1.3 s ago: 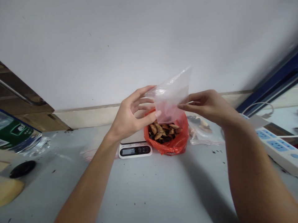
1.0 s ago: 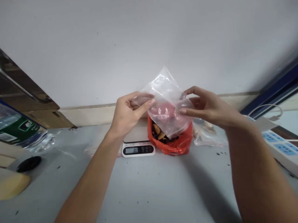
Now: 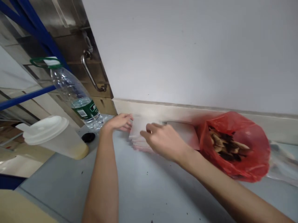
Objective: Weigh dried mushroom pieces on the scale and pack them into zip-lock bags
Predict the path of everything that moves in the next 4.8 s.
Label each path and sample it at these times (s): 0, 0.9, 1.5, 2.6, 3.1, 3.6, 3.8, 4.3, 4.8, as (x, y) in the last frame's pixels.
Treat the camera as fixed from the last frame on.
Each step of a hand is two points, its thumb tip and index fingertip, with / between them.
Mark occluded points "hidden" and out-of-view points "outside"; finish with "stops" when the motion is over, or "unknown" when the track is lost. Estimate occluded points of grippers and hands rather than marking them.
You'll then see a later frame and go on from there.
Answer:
clear zip-lock bag: (142, 129) (152, 136) (183, 147) stops
clear zip-lock bag: (283, 162) (283, 162) (283, 162) (232, 117) (204, 134) (205, 135) (207, 128) (224, 115) (237, 114)
left hand: (140, 116)/(134, 121) (163, 142)/(161, 123) (259, 146)/(264, 153) (249, 113)/(224, 105) (217, 130)/(201, 123) (206, 134)/(210, 142) (199, 123)/(201, 129) (210, 101)/(200, 94) (236, 103)/(215, 102)

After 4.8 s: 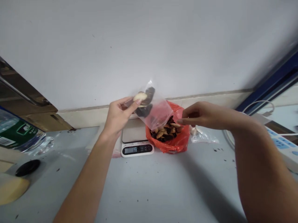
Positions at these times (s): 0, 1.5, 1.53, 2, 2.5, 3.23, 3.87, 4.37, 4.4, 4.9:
clear zip-lock bag: (152, 107) (98, 140) (98, 140) (104, 143) (108, 144) (112, 147) stops
clear zip-lock bag: (203, 134) (203, 134) (203, 134) (203, 134) (203, 134) (203, 134) (209, 104) (154, 114) (153, 115) (141, 125)
left hand: (146, 99)/(141, 99) (89, 125)/(91, 132) (89, 127)/(91, 133) (107, 139)/(114, 131) (119, 148)/(119, 125) (164, 123)/(166, 125) (163, 110)/(164, 113) (140, 107)/(138, 105) (137, 107)/(136, 105) (149, 126)/(147, 132)
right hand: (173, 124)/(188, 128) (106, 141)/(105, 146) (105, 146)/(105, 150) (111, 153)/(110, 157) (118, 153)/(113, 157) (188, 125)/(195, 126) (201, 105)/(208, 102) (163, 113)/(169, 114) (163, 113)/(171, 118) (140, 128)/(154, 129)

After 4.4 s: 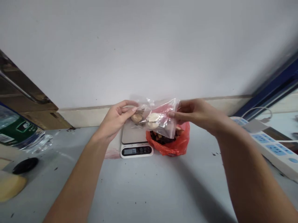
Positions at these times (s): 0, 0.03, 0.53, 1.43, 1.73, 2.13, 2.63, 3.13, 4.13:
clear zip-lock bag: (155, 116) (154, 117) (142, 126) (149, 116) (157, 111) (163, 114) (173, 107) (159, 100) (108, 141)
left hand: (141, 108)/(140, 106) (139, 108)/(137, 106) (149, 127)/(147, 133) (133, 103)/(135, 102) (142, 102)/(142, 106) (160, 100)/(154, 107) (187, 93)/(175, 100) (143, 90)/(139, 90) (108, 139)/(113, 132)
right hand: (164, 116)/(169, 117) (164, 115)/(171, 120) (141, 129)/(155, 131) (155, 127)/(149, 105) (168, 124)/(159, 102) (185, 121)/(187, 120) (184, 119)/(184, 121) (166, 114)/(170, 114) (104, 157)/(101, 157)

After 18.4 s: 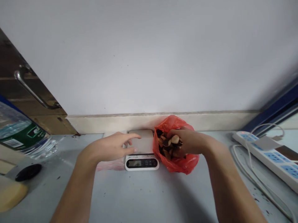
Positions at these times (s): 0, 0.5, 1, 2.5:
left hand: (137, 148)/(139, 139) (133, 149)/(136, 139) (138, 150)/(139, 141) (130, 153)/(132, 155)
right hand: (181, 155)/(168, 142) (188, 155)/(176, 144) unknown

